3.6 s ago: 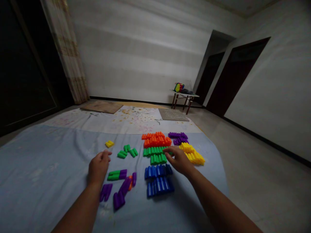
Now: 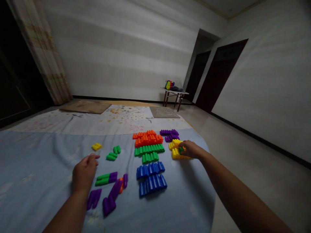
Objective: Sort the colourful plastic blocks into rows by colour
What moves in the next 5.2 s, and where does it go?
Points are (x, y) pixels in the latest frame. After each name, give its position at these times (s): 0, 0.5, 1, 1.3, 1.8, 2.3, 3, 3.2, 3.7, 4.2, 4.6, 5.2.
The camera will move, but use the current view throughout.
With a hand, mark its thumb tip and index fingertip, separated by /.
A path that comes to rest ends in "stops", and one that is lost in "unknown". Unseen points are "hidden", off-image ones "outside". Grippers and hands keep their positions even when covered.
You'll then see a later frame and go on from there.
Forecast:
green plastic block: (181, 150) (181, 160) (182, 158) (176, 154) (157, 147) (160, 145) hidden hidden hidden hidden hidden hidden
green plastic block: (112, 157) (112, 157) (112, 157) (112, 157) (112, 157) (112, 157) (112, 157) (109, 157) (114, 163) (132, 151) (156, 144) (156, 148)
right hand: (182, 153)/(177, 148) (182, 150)/(177, 145) (180, 162)/(184, 158) (175, 158)/(177, 154) (155, 151)/(157, 146) (159, 146)/(161, 143) (118, 159)/(117, 154) (108, 161)/(112, 154) (115, 162)/(116, 155) (133, 156)/(128, 146) (159, 147)/(152, 141) (154, 149)/(148, 145)

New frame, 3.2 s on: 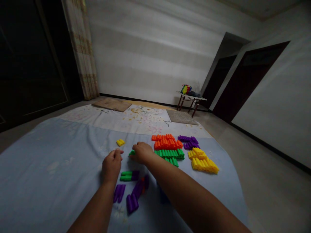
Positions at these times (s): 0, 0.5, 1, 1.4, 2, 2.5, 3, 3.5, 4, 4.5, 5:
green plastic block: (132, 153) (136, 160) (153, 151) (176, 149) (177, 152) hidden hidden hidden hidden hidden hidden
purple plastic block: (138, 189) (138, 189) (138, 189) (138, 189) (138, 189) (138, 189) (149, 171) (186, 142) (192, 136) (187, 138) (181, 138)
right hand: (131, 157)/(134, 151) (138, 159)/(138, 152) (154, 157)/(150, 146) (180, 152)/(173, 145) (175, 153)/(169, 148) (142, 193)/(134, 187) (151, 180)/(147, 167) (185, 148)/(182, 140) (194, 136)/(190, 131) (189, 138)/(186, 135) (183, 141)/(181, 139)

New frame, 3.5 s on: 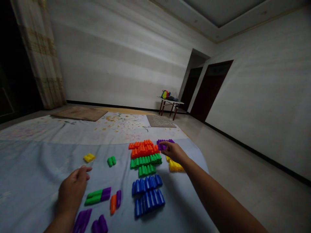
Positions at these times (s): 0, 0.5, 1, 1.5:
purple plastic block: (163, 147) (170, 139) (166, 142) (160, 143)
right hand: (161, 152)/(159, 145) (171, 139)/(167, 135) (167, 142)/(164, 139) (162, 146)/(160, 144)

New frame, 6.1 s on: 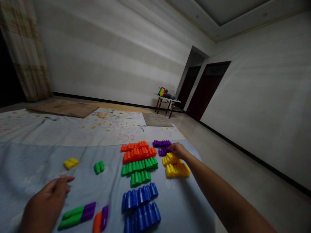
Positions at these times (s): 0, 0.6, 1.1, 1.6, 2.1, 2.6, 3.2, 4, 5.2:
green plastic block: (71, 217) (71, 217) (71, 217) (71, 217) (71, 217) (71, 217) (71, 217) (69, 222) (131, 165)
purple plastic block: (88, 212) (88, 212) (88, 212) (88, 212) (88, 212) (88, 212) (88, 212) hidden (121, 176)
yellow plastic block: (171, 156) (171, 156) (171, 156) (169, 153) (170, 153) (175, 159) stops
left hand: (65, 178)/(69, 180) (64, 180)/(71, 182) (65, 179)/(71, 180) (67, 178)/(72, 180) (66, 179)/(71, 181) (66, 179)/(71, 180) (67, 179)/(72, 179) (62, 181)/(71, 180) (126, 184)/(126, 177)
right hand: (174, 151)/(167, 150) (126, 184)/(113, 187) (168, 143)/(165, 142) (171, 152)/(167, 149) (170, 152)/(168, 149) (176, 160)/(174, 157) (174, 161)/(171, 160) outside/(80, 213) (127, 169)/(128, 165)

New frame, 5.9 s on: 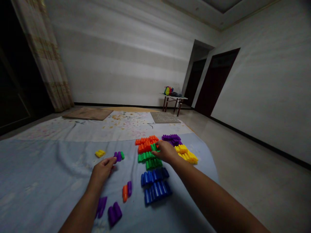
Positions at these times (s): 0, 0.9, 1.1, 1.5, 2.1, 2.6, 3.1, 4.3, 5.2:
green plastic block: (122, 155) (122, 155) (122, 155) (122, 155) (122, 155) (122, 155) (122, 155) (123, 168) (150, 147)
purple plastic block: (118, 156) (122, 155) (131, 156) (140, 159) (171, 134) (168, 136) hidden hidden hidden
left hand: (117, 158)/(117, 160) (122, 156)/(122, 159) (130, 157)/(130, 160) (135, 159)/(135, 161) (98, 160)/(99, 160) (99, 160)/(100, 160) stops
right hand: (154, 152)/(156, 148) (138, 160)/(137, 152) (135, 167)/(134, 150) (143, 166)/(140, 154) (173, 137)/(170, 133) (172, 136)/(168, 132) (135, 154)/(130, 151) (118, 168)/(124, 159) (150, 151)/(145, 143)

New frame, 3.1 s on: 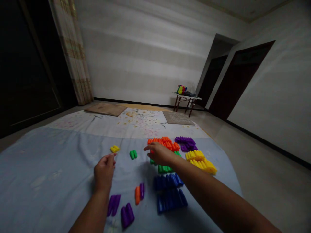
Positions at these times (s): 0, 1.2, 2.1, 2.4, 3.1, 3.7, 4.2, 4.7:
green plastic block: (133, 155) (135, 167) (163, 149) (166, 153) (174, 153) (175, 156) stops
right hand: (149, 155)/(144, 150) (131, 166)/(137, 157) (164, 153)/(159, 144) (168, 157)/(162, 147) (175, 154)/(170, 145) (179, 158)/(171, 150) (176, 160)/(169, 148) (176, 160)/(171, 149)

